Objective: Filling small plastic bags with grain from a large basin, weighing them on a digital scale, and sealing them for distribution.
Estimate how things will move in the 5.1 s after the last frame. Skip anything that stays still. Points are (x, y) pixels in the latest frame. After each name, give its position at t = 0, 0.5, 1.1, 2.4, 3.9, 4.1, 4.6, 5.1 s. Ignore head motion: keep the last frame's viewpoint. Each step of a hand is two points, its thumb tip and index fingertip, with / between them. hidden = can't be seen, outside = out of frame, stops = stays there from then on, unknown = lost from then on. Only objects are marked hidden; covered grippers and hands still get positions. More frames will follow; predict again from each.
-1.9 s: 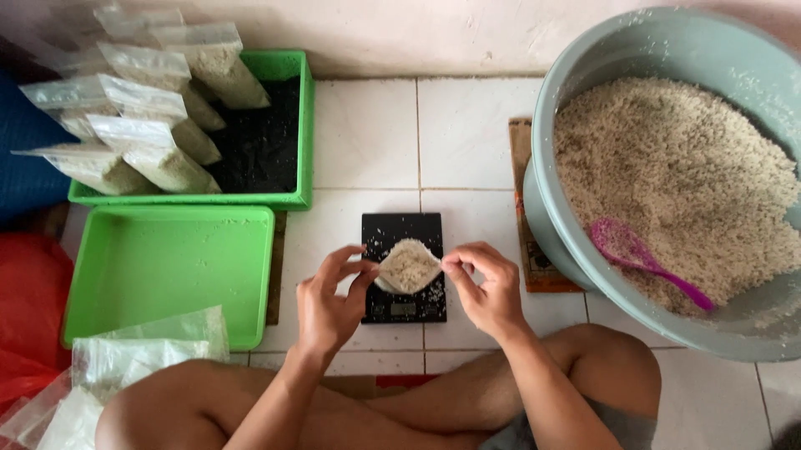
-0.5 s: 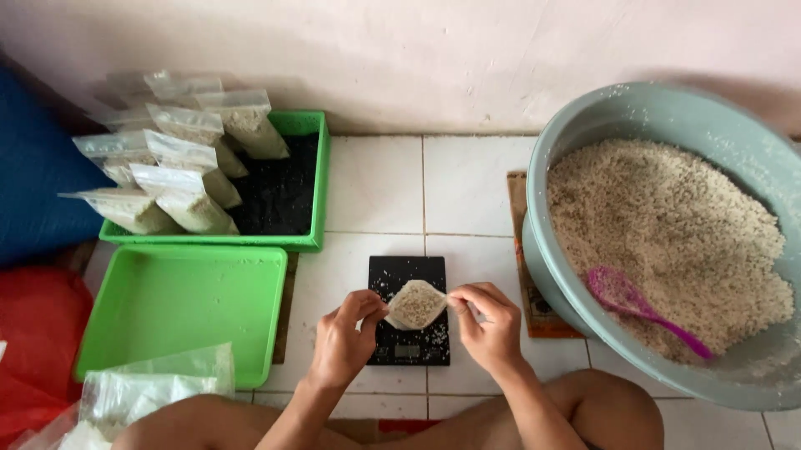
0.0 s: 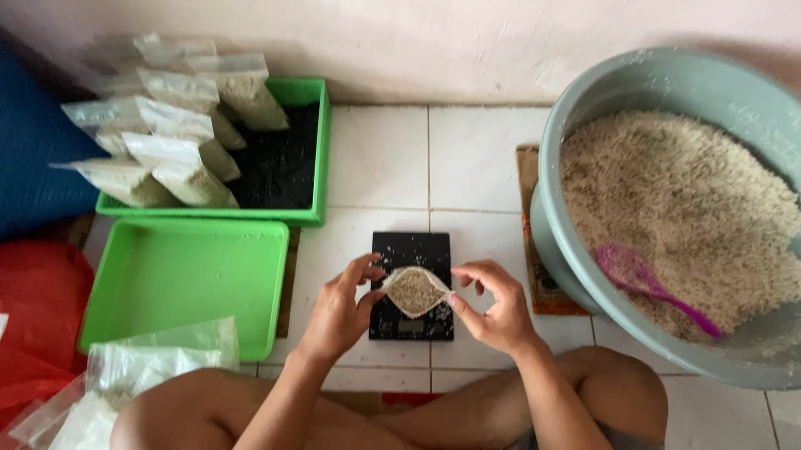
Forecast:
left hand: (380, 294)/(377, 256) (382, 297)/(386, 270) (386, 290)/(387, 270) (428, 314)/(410, 252) (429, 301)/(413, 250) (426, 302)/(415, 252) (403, 289)/(387, 255) (402, 294)/(403, 262)
right hand: (449, 293)/(450, 268) (450, 295)/(450, 275) (452, 290)/(449, 284) (443, 302)/(443, 275) (451, 287)/(449, 285) (453, 286)/(451, 283) (450, 284)/(448, 286) (446, 287)/(437, 289)

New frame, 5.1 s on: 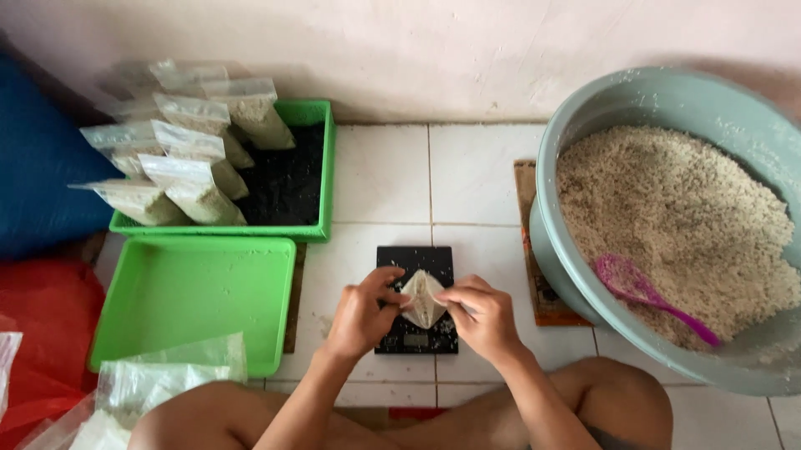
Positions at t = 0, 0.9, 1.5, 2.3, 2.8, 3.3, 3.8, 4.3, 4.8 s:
small clear zip bag of grain: (423, 299) (423, 303) (406, 313) (408, 312) (429, 319) (427, 325) (419, 313) stops
left hand: (403, 306)/(405, 275) (396, 303)/(393, 273) (398, 301)/(395, 266) (397, 301)/(390, 269) (384, 311)/(374, 288) (409, 331)/(409, 309) (404, 302)/(404, 302) stops
right hand: (446, 298)/(437, 300) (451, 307)/(451, 293) (414, 307)/(415, 302) (418, 298)/(414, 295) (444, 294)/(442, 304) (432, 304)/(434, 304) (426, 306)/(427, 302) (426, 302)/(426, 298) (421, 301)/(423, 299)

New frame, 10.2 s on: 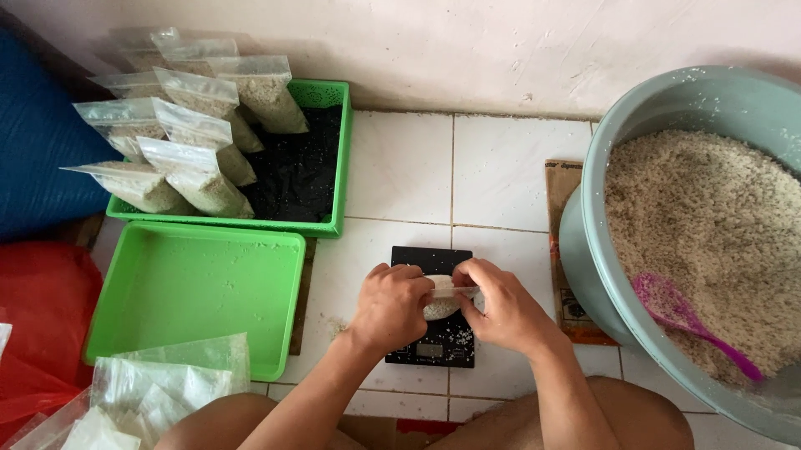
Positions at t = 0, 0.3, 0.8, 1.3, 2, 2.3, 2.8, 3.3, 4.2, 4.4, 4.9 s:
small clear zip bag of grain: (441, 296) (439, 295) (440, 292) (440, 295) (437, 297) (438, 296) (440, 293) (439, 292) (434, 286) (427, 279) (425, 282)
left hand: (425, 294)/(424, 302) (422, 290)/(425, 298) (426, 290)/(428, 297) (425, 296)/(426, 301) (426, 293)/(425, 303) (425, 290)/(426, 301) (430, 290)/(425, 295) (429, 289)/(425, 295) (431, 291)/(411, 245) (432, 288)/(392, 239) (439, 273)/(395, 250)
right hand: (457, 299)/(454, 281) (448, 295)/(444, 277) (465, 295)/(462, 273) (461, 297)/(463, 271) (445, 298)/(447, 276) (451, 295)/(452, 271) (465, 293)/(473, 281) (457, 294)/(467, 285) (464, 294)/(461, 288) (458, 298)/(456, 299) (453, 295)/(447, 304)

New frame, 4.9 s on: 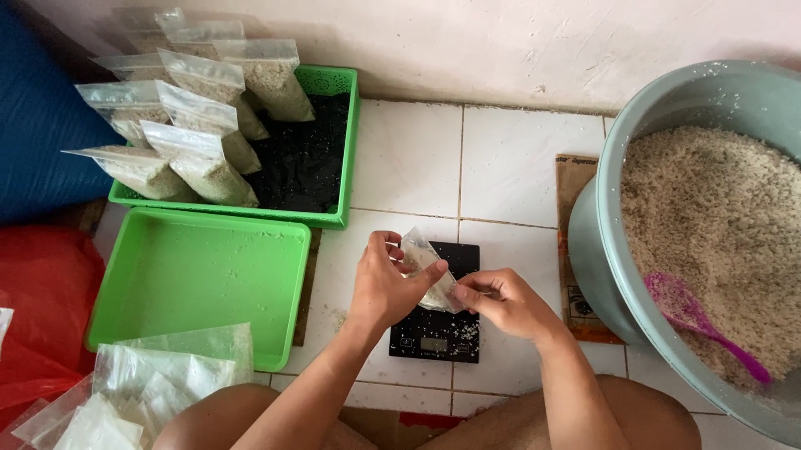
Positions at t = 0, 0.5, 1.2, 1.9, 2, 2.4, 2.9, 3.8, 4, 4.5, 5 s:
small clear zip bag of grain: (431, 275) (443, 273) (443, 276) (453, 317) (450, 331) (448, 337) (460, 337) (451, 325) (453, 321) (447, 310) (451, 309)
left hand: (445, 267)/(400, 242) (414, 265)/(408, 247) (419, 262)/(414, 260) (494, 394)/(440, 277) (475, 375)/(425, 295) (461, 368)/(428, 308) (426, 323)/(431, 308) (408, 313)/(422, 282) (411, 315)/(414, 277) (412, 314)/(421, 287) (409, 309)/(420, 289)
right hand: (459, 289)/(453, 298) (485, 273)/(474, 268) (476, 283)/(471, 284) (492, 321)/(485, 312) (495, 343)/(486, 332) (494, 351)/(487, 349) (489, 344)/(487, 334) (501, 323)/(501, 300) (497, 333)/(498, 293) (476, 314)/(503, 315) (502, 315)/(512, 307)

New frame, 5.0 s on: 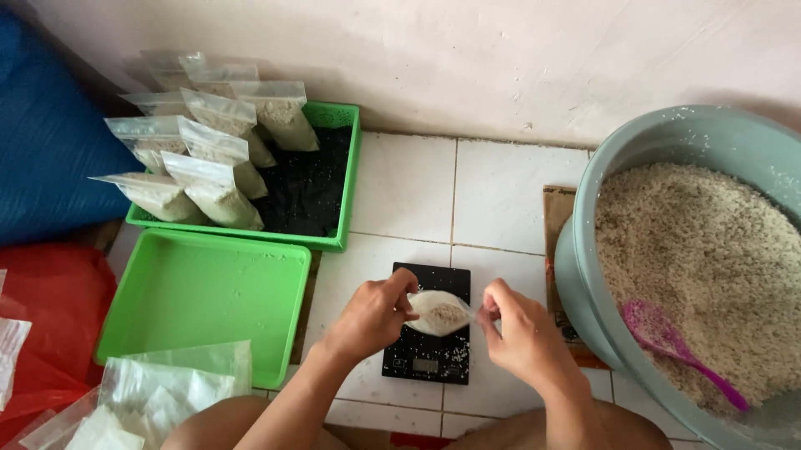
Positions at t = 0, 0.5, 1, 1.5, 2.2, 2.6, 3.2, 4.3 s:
left hand: (401, 312)/(410, 294) (410, 320)/(416, 301) (411, 319)/(418, 293) (412, 314)/(415, 301) (417, 311)/(425, 289) (418, 313)/(419, 298) (418, 317)/(429, 294) (433, 308)/(433, 296)
right hand: (483, 320)/(492, 311) (438, 321)/(435, 316) (437, 316)/(435, 315) (437, 318)/(436, 312) (441, 315)/(439, 313) (440, 313)/(438, 313) (447, 321)/(447, 306) (442, 317)/(448, 313)

